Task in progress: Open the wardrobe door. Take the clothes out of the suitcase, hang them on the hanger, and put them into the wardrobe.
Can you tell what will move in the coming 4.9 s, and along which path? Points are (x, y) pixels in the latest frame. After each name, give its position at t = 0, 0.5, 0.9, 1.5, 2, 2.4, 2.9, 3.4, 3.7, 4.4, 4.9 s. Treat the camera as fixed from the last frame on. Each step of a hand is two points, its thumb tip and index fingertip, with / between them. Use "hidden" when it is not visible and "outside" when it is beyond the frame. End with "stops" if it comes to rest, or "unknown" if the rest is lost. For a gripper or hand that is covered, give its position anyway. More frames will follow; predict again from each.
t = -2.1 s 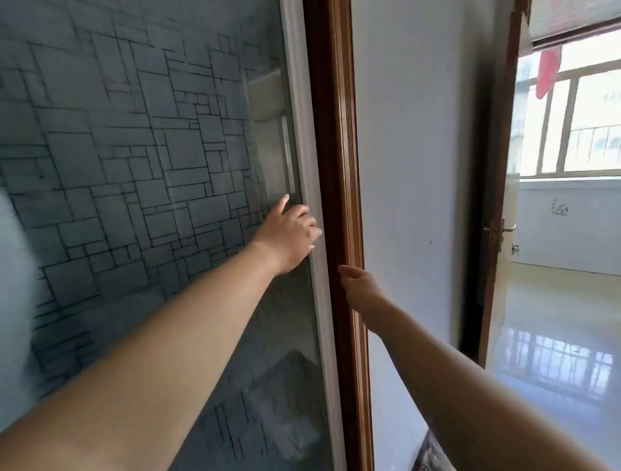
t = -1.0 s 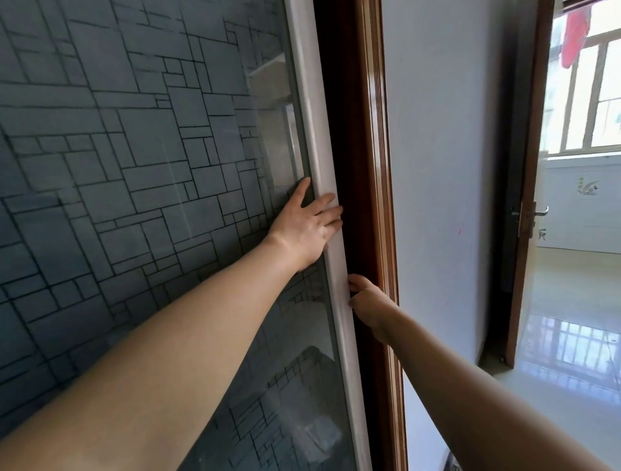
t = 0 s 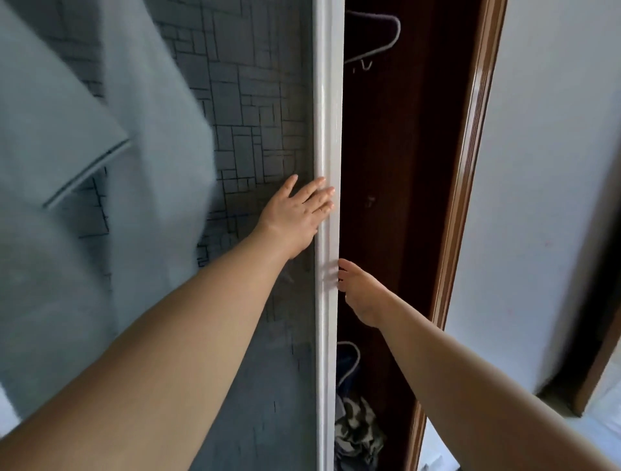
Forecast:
patterned glass sliding wardrobe door: (175, 228) (124, 227) (105, 217) (62, 231) (39, 246) outside outside outside outside hidden hidden
left hand: (320, 221)/(334, 193) (268, 225)/(289, 197) (220, 234)/(246, 202) (99, 260)/(128, 209) (61, 270)/(81, 210) (183, 314)/(196, 271) (466, 457)/(457, 427) outside outside outside outside
right hand: (348, 285)/(347, 279) (311, 286)/(309, 273) (278, 301)/(267, 286) (182, 331)/(182, 308) (135, 350)/(135, 325) (251, 343)/(270, 314) outside outside outside outside outside

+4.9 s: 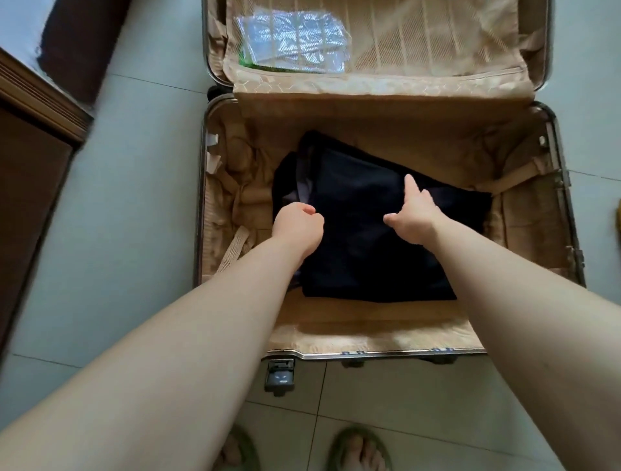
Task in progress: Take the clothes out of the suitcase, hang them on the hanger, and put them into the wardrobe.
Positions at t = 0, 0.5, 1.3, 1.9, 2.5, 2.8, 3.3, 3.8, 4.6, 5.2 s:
black trousers: (378, 228) (392, 230) (493, 201) hidden hidden hidden hidden hidden hidden hidden
left hand: (317, 214)/(316, 207) (359, 244)/(309, 196) (401, 187)/(395, 187) unknown
right hand: (386, 214)/(409, 176) (394, 227)/(391, 225) (596, 63)/(536, 90) unknown

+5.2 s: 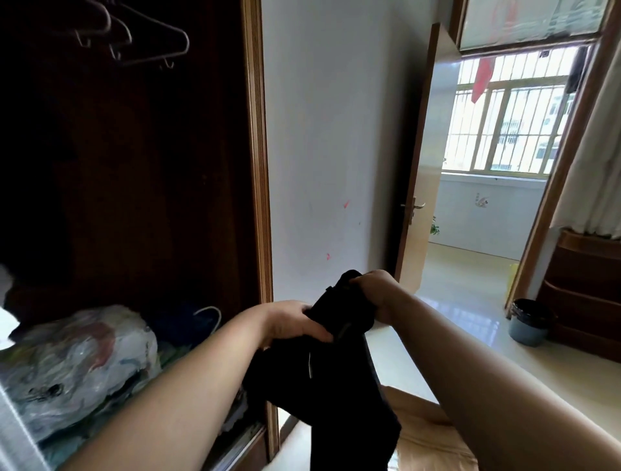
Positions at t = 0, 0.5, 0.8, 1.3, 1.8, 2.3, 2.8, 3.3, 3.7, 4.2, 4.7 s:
black trousers: (335, 379) (334, 334) (331, 329) (284, 314) (205, 288) (132, 244) (154, 200) (171, 157) (164, 149) (157, 157) (166, 195)
pale lavender-blue hanger: (144, 39) (144, 39) (144, 39) (144, 39) (144, 39) (144, 39) (144, 39) (140, 35) (121, 29) (137, 33) (171, 84)
left hand: (327, 340)/(329, 333) (326, 265)/(336, 269) (358, 263)/(359, 260) (242, 243)/(243, 237) (182, 210)/(194, 205) (150, 150)/(156, 162) (142, 109)/(155, 117) (145, 89)/(155, 96) (134, 83)/(141, 91) (135, 90)/(142, 98) (152, 114)/(169, 123)
right hand: (348, 291)/(348, 289) (346, 281)/(330, 266) (340, 264)/(329, 263) (309, 237)/(299, 233) (195, 199)/(186, 202) (144, 155)/(134, 158) (155, 96)/(152, 96) (176, 46)/(188, 28) (160, 28)/(159, 34) (179, 40)/(176, 49) (209, 91)/(205, 99)

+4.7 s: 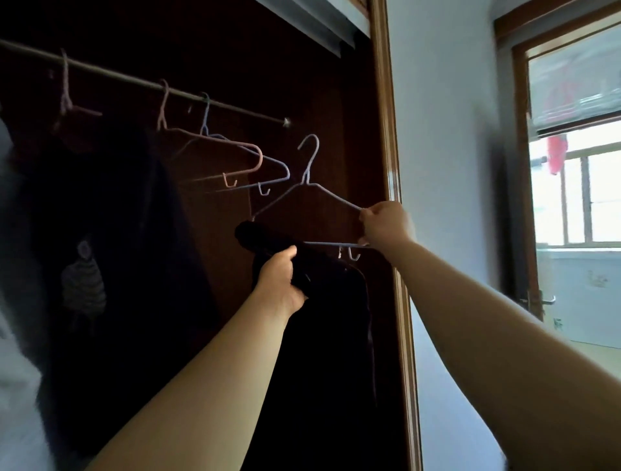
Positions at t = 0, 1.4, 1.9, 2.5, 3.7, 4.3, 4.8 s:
black trousers: (315, 354) (475, 444) outside outside outside outside outside
pale lavender-blue hanger: (309, 209) (405, 239) (471, 277) (466, 292) (419, 272) (429, 284) (448, 287)
left hand: (301, 248)/(314, 255) (428, 242)/(469, 236) (494, 303)/(484, 296) (516, 424)/(451, 370) (388, 332)/(364, 348) (429, 351)/(404, 356) (393, 314)/(382, 331)
right hand: (366, 212)/(359, 222) (557, 290)/(587, 352) (591, 291)/outside (564, 289)/(589, 331) (559, 287)/(594, 328) (560, 303)/(542, 315) (572, 306)/(598, 342)

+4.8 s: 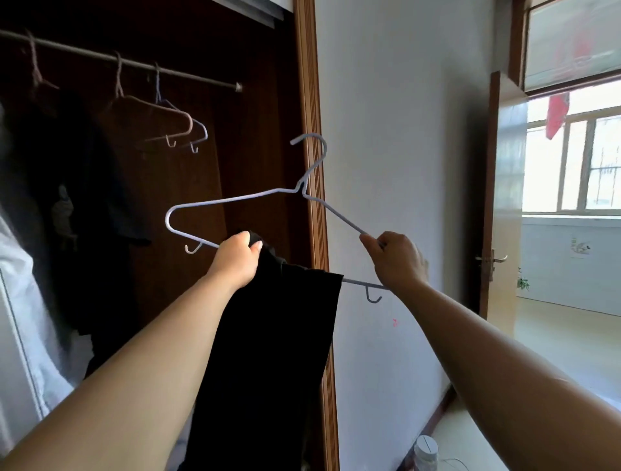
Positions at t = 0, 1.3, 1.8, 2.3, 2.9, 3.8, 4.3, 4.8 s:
black trousers: (267, 354) (286, 355) (298, 349) (280, 307) (243, 226) (237, 200) (235, 210) (239, 229)
pale lavender-blue hanger: (291, 221) (293, 215) (281, 211) (252, 204) (223, 140) (218, 124) (218, 132) (225, 133)
left hand: (257, 238)/(251, 250) (256, 232)/(248, 241) (268, 259)/(276, 247) (290, 193)/(297, 194) (253, 132)/(260, 131) (238, 139)/(246, 143) (236, 150)/(242, 145) (237, 167)/(236, 162)
right hand: (364, 235)/(376, 258) (376, 225)/(377, 214) (351, 213)/(347, 213) (311, 201)/(307, 205) (268, 135)/(268, 146) (250, 113)/(252, 115) (255, 121)/(255, 126) (275, 144)/(283, 141)

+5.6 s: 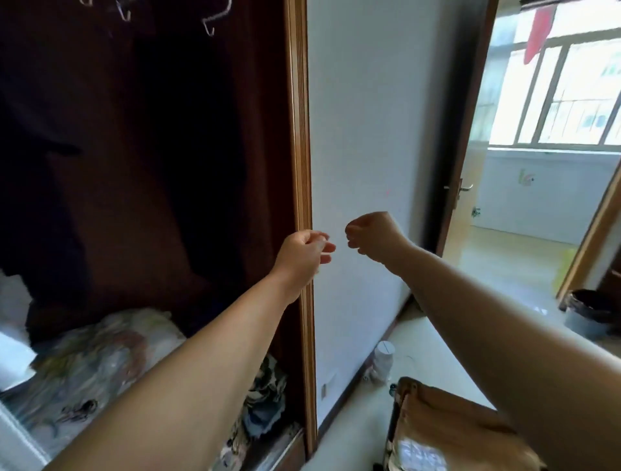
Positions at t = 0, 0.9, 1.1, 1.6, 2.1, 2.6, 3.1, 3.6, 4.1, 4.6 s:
left hand: (321, 233)/(331, 235) outside outside outside outside outside outside outside outside (462, 417)/(463, 402)
right hand: (352, 233)/(347, 239) outside outside outside outside outside outside outside outside (481, 421)/(478, 422)

